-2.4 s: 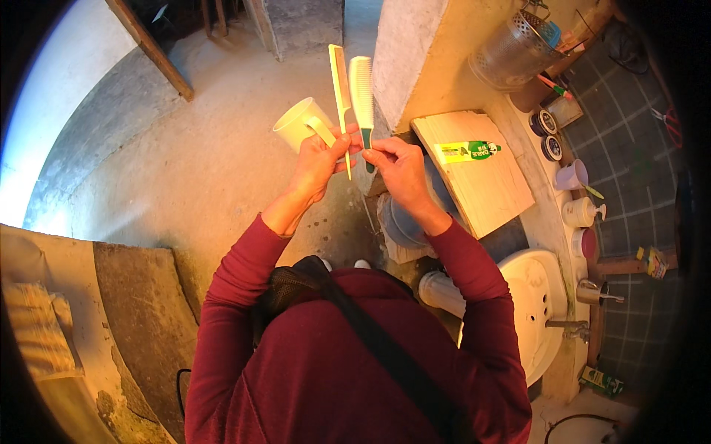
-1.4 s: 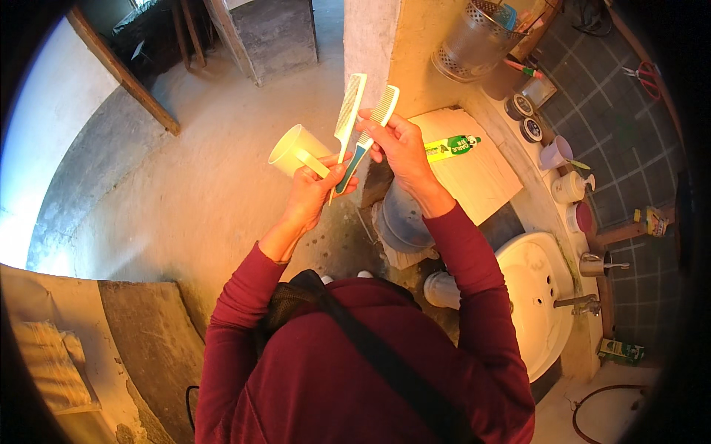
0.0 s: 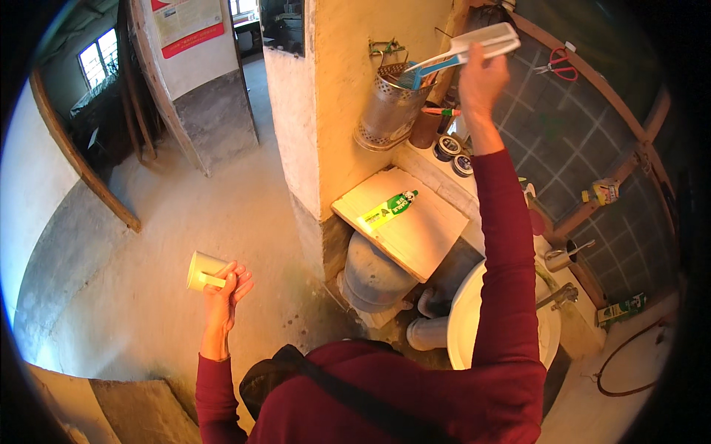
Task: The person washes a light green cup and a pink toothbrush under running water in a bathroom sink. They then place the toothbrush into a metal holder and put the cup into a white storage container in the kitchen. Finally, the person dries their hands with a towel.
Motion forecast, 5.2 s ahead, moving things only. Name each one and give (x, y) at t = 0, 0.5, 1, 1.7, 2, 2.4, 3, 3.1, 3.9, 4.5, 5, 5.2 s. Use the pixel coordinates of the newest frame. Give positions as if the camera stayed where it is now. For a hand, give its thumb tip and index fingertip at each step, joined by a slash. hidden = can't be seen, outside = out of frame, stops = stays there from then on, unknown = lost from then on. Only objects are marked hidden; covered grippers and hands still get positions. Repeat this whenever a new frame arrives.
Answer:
light green cup: (208, 273) (202, 284) (204, 283) (195, 263) (186, 236) (173, 264) (195, 146) (206, 133) hidden hidden hidden hidden
pair of combs: (467, 51) (425, 53) hidden hidden hidden hidden hidden hidden hidden hidden hidden hidden
left hand: (232, 272)/(234, 263) (224, 281)/(228, 273) (225, 282)/(229, 274) (215, 267)/(229, 267) (204, 250)/(210, 253) (172, 259)/(181, 266) (190, 149)/(192, 152) (202, 135)/(204, 138) (233, 156)/(232, 158) (261, 109)/(260, 111) (261, 98)/(260, 101) (260, 91)/(259, 94)
right hand: (474, 43)/(474, 52) (427, 56)/(418, 48) (417, 70)/(394, 65) (311, 238)/(307, 238) (282, 236)/(283, 236) (233, 198)/(233, 202) (270, 152)/(267, 158) (275, 148)/(274, 149) (304, 91)/(302, 95) (311, 73)/(309, 76) (292, 51)/(290, 55) (289, 52)/(288, 55)

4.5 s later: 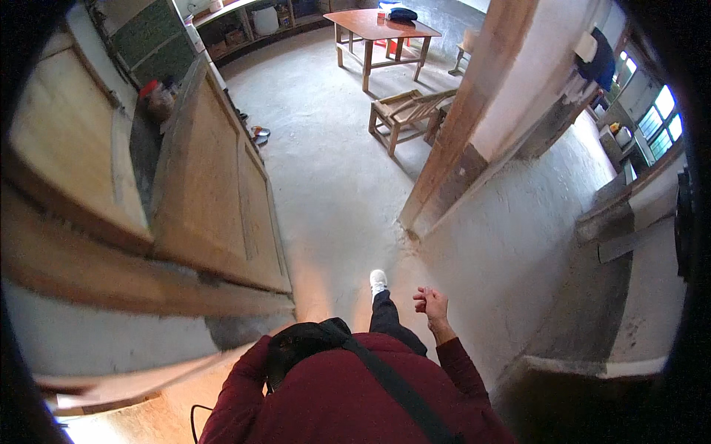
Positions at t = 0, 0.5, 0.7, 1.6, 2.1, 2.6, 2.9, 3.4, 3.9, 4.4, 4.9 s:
light green cup: hidden hidden hidden hidden (262, 65) (295, 0) outside outside outside outside outside
left hand: (298, 338)/(296, 338) (289, 271)/(287, 275) (283, 231)/(282, 235) (265, 115)/(266, 120) (262, 63)/(260, 67) (290, 1)/(291, 3) outside outside outside stops
right hand: (426, 285)/(417, 288) (361, 131)/(355, 139) (349, 114)/(345, 120) (309, 44)/(307, 47) (305, 28)/(304, 30) (298, 8)/(296, 11) outside outside outside outside outside

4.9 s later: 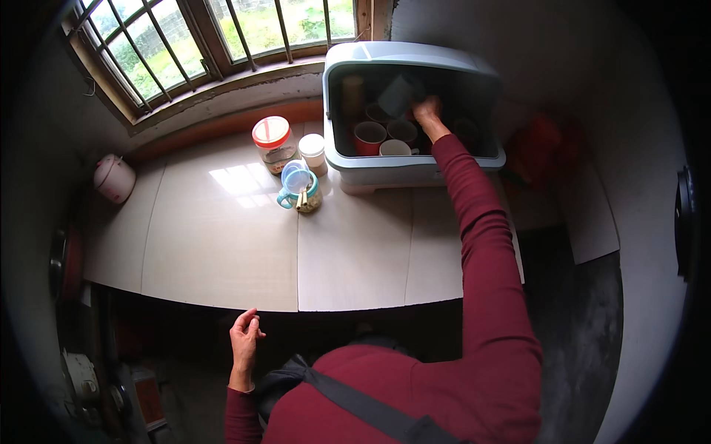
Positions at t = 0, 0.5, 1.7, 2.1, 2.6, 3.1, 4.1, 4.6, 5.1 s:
left hand: (257, 319)/(255, 309) (260, 326)/(258, 317) outside/(179, 435) outside outside outside outside unknown
right hand: (408, 102)/(414, 108) (408, 97)/(413, 104) (185, 440)/(169, 416) outside (183, 440)/(182, 438) outside unknown

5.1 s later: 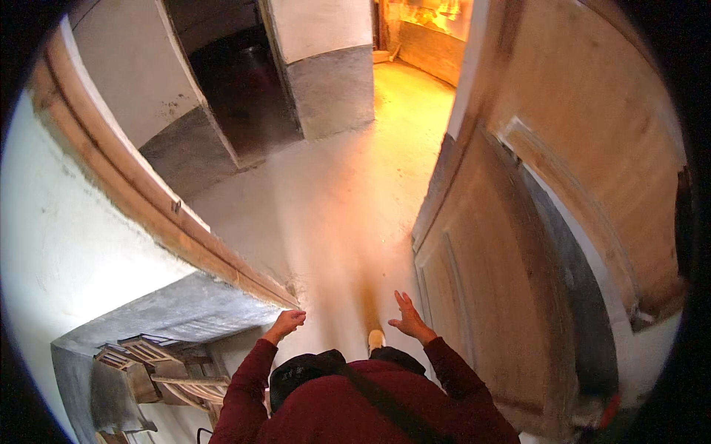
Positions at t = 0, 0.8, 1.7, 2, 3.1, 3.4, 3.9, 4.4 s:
pale hand towel: (429, 11) (429, 11) (429, 11) (429, 11) (429, 11) (429, 11) (456, 2) (456, 2)
left hand: (304, 315)/(305, 313) (328, 155)/(329, 158) (387, 87)/(387, 91) (411, 66)/(411, 69) (437, 20)/(438, 21) (440, 4)/(440, 5) outside outside
right hand: (390, 317)/(397, 292) (378, 166)/(381, 170) (417, 84)/(417, 88) (436, 75)/(435, 79) (463, 12)/(463, 13) (464, 0)/(466, 1) stops

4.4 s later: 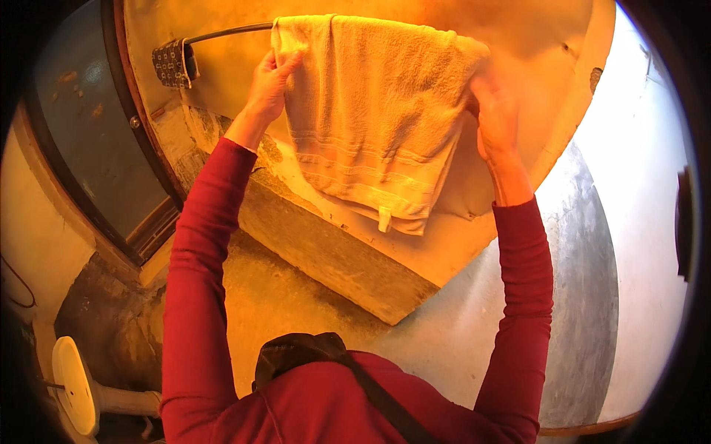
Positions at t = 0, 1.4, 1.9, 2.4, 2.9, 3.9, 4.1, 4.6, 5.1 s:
pale hand towel: (372, 117) (381, 138) (380, 155) (384, 146) (393, 147) (395, 159) (393, 162) (388, 136) (354, 158)
left hand: (296, 55)/(295, 49) (355, 190)/(371, 177) (342, 137)/(360, 117) (354, 128)/(376, 113) (363, 159)/(393, 139) (342, 167)/(365, 160) (342, 166)/(365, 166) (341, 142)/(357, 153) (298, 167)/(312, 164)
right hand: (477, 75)/(471, 73) (337, 97)/(346, 84) (325, 161)/(330, 118) (328, 163)/(327, 147) (392, 133)/(372, 130) (373, 133)/(374, 115) (357, 179)/(367, 121) (349, 139)/(336, 159) (342, 245)/(346, 233)

